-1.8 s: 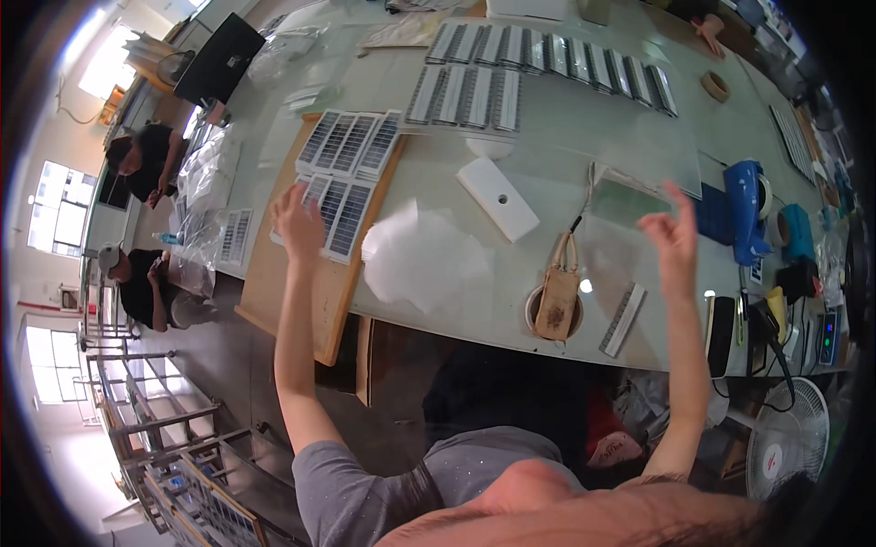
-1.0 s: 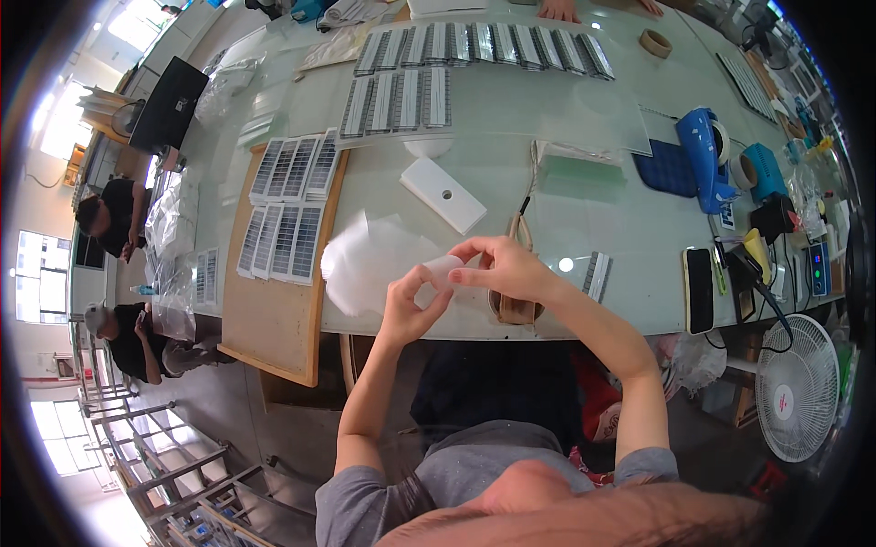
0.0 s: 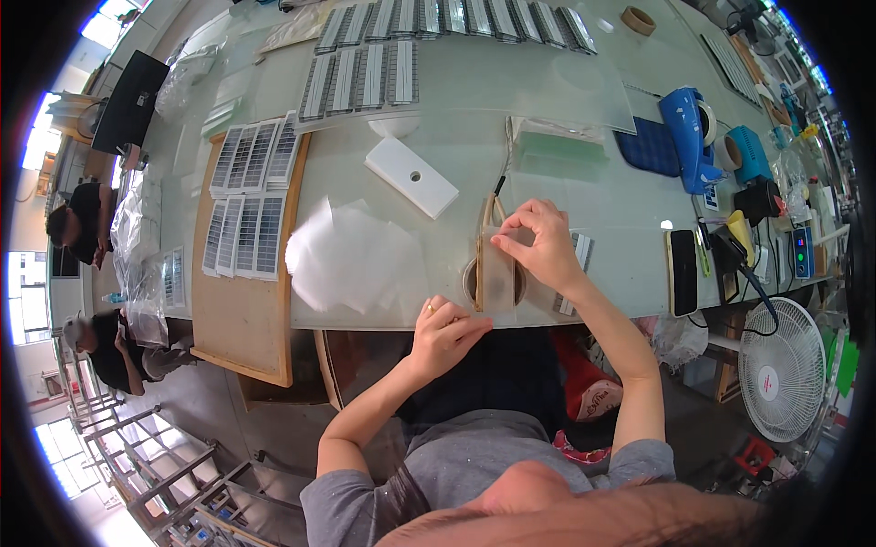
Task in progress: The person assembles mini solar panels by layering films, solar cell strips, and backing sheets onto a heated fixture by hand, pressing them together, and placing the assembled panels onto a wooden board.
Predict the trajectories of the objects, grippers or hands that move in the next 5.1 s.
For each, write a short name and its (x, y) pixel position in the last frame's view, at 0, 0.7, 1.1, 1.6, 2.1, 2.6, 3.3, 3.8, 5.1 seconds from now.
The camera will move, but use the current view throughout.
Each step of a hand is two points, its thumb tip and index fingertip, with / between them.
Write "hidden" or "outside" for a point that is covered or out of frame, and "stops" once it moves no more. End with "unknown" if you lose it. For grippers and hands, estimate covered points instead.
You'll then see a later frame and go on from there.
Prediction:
solar cell strip: (575, 271) (575, 271) (575, 271) (579, 277) (496, 267) stops
right hand: (498, 238)/(508, 231) (495, 239)/(508, 218) (571, 272)/(591, 235) (580, 261)/(588, 237) (500, 244)/(506, 224) (502, 248)/(509, 229) (500, 250)/(509, 229) (492, 255)/(508, 229) (491, 253)/(506, 231)

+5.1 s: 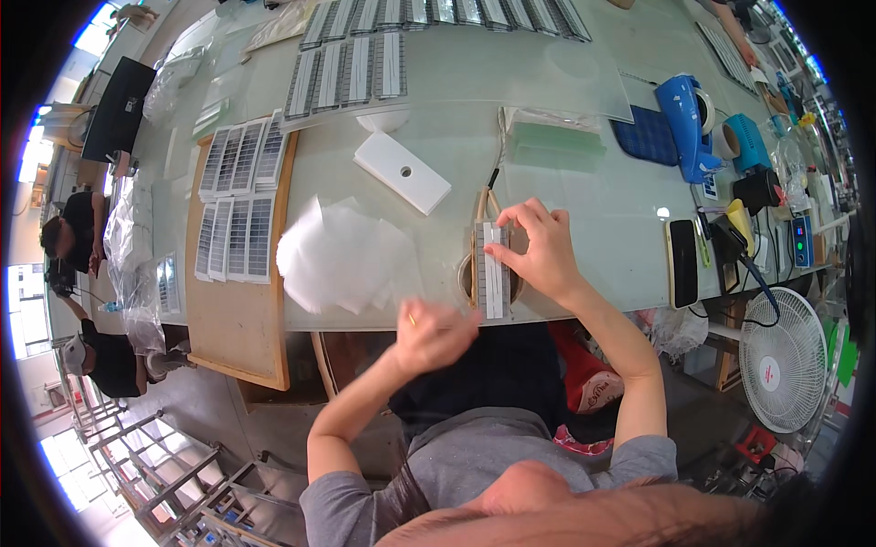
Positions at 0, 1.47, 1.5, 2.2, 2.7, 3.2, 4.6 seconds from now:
solar cell strip: (493, 271) hidden hidden hidden (492, 285) (487, 288) (217, 231)
white backing sheet with hole: (402, 172) (493, 273) (493, 273) (496, 267) hidden hidden hidden
left hand: (467, 324)/(479, 315) (467, 329)/(480, 326) (467, 329)/(480, 326) (476, 322)/(484, 308) (481, 288)/(452, 263) (478, 289)/(453, 263) (208, 228)/(204, 220)
right hand: (489, 249)/(504, 226) (505, 265)/(521, 266) (505, 264)/(521, 265) (494, 322)/(508, 308) (512, 271)/(536, 259) (510, 275)/(535, 234) (507, 235)/(523, 209)

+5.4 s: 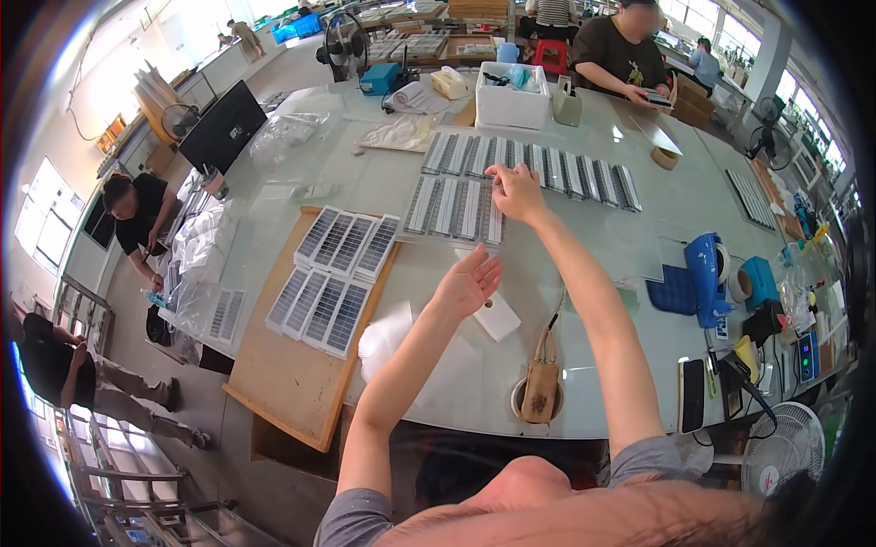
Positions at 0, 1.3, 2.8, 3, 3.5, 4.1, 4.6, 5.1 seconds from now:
stack of solar cell strips: (490, 213) (607, 398) (611, 380) stops
clear glass plate: hidden hidden (598, 284) (654, 249) (537, 389) hidden hidden hidden
translucent film sheet: hidden hidden hidden (457, 362) (451, 361) (492, 382) (536, 405) (536, 391)
left hand: (480, 245)/(486, 254) (591, 417)/(587, 401) (464, 364)/(452, 352) (466, 363)/(461, 353) (466, 365)/(460, 349) (488, 399)/(486, 368) (506, 442)/(526, 436) (515, 435)/(521, 426)
right hand: (499, 190)/(489, 176) (611, 391)/(607, 386) (599, 298)/(601, 284) (646, 261)/(651, 243) (545, 373)/(554, 347) (509, 388)/(515, 381) (545, 372)/(553, 368) (543, 360)/(554, 358)

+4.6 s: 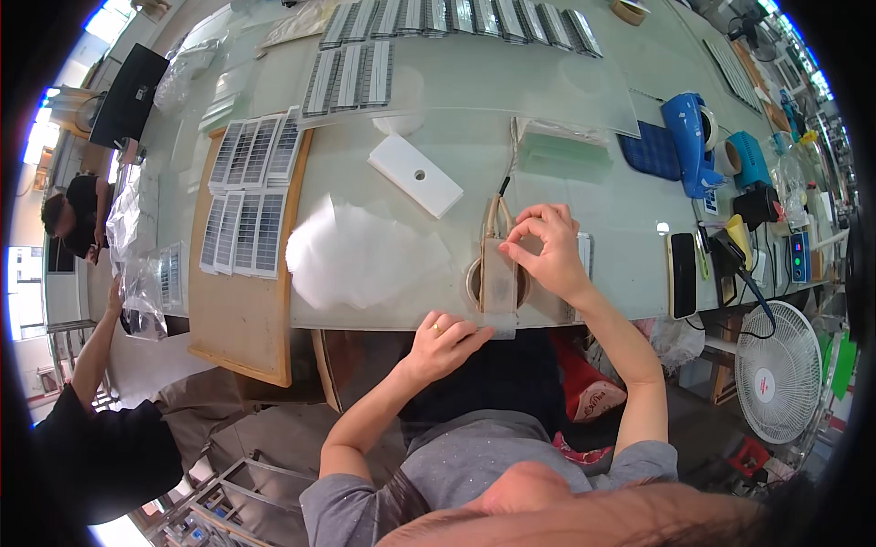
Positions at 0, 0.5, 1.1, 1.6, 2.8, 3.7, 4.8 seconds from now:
translucent film sheet: (501, 290) (498, 273) (498, 269) (497, 271) hidden hidden hidden
solar cell strip: hidden hidden hidden (576, 279) (497, 274) stops
right hand: (505, 249)/(514, 244) (501, 236)/(514, 231) (501, 233)/(517, 210) (574, 275)/(588, 231) (504, 248)/(511, 229) (502, 250)/(509, 233) (496, 252)/(507, 233)

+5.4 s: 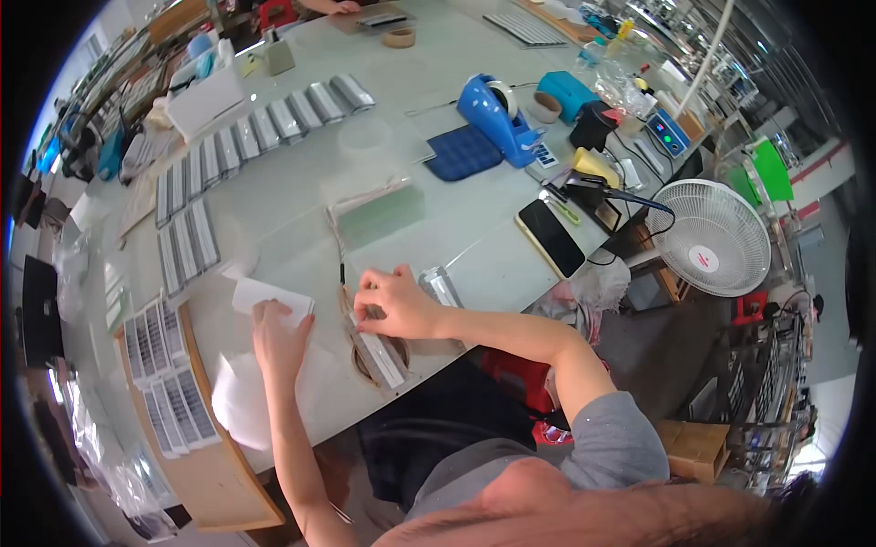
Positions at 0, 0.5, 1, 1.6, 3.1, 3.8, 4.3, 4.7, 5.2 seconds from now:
solar cell strip: (382, 357) (396, 365) hidden hidden (386, 356) (192, 438) (161, 417) stops
white backing sheet with hole: (274, 301) (343, 309) (379, 347) (378, 341) hidden hidden hidden hidden hidden
clear glass plate: hidden hidden hidden hidden hidden hidden hidden (370, 194) (382, 322)
left hand: (306, 321)/(285, 310) (359, 363)/(362, 352) (394, 399)/(398, 394) (397, 396)/(394, 392) (381, 365)/(356, 352) (193, 449)/(181, 436) (158, 423)/(150, 408) (284, 376)/(271, 370) (271, 344)/(263, 341)
right hand: (364, 330)/(367, 319) (363, 292)/(365, 309) (389, 339)/(402, 328) (387, 336)/(396, 312) (403, 334)/(402, 296) (406, 305)/(408, 274) (382, 260)/(379, 236) (392, 190)/(390, 183) (386, 297)/(375, 272)

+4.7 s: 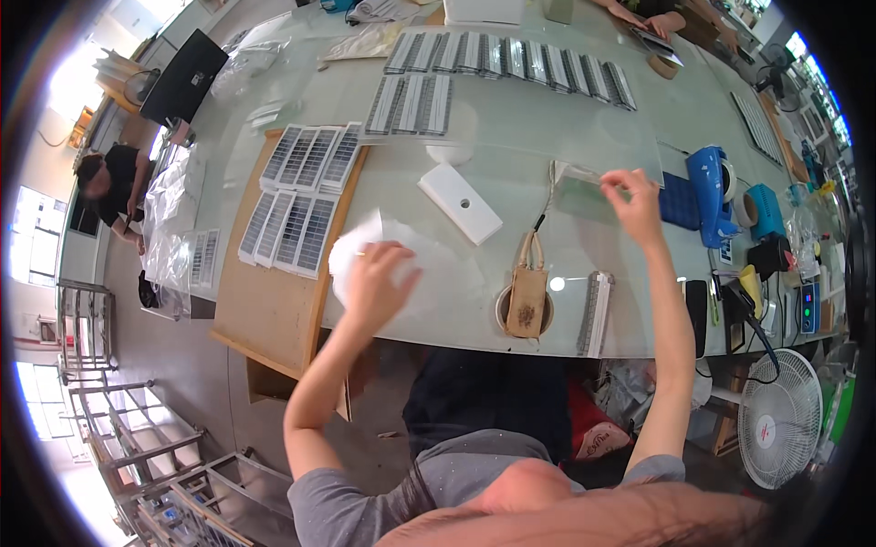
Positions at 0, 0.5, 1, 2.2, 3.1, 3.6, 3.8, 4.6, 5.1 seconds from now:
clear glass plate: (586, 178) (535, 286) hidden hidden hidden hidden hidden hidden hidden
translucent film sheet: hidden (402, 241) (512, 336) (526, 301) (521, 299) (521, 299) (521, 299) hidden hidden
solar cell strip: hidden hidden hidden hidden (593, 312) (599, 317) (603, 314) (524, 303) (524, 304)
left hand: (415, 270)/(408, 258) (421, 237)/(416, 230) (519, 332)/(513, 291) (497, 351)/(502, 343) (500, 364)/(510, 356) (503, 371)/(512, 361) (502, 372)/(509, 362) stops
right hand: (605, 188)/(607, 181) (554, 268)/(556, 242) (523, 319)/(531, 304) (536, 272)/(545, 260) (592, 313)/(613, 271) (602, 300)/(622, 281) (610, 296)/(617, 274) (527, 276)/(536, 262) (527, 276)/(537, 264)

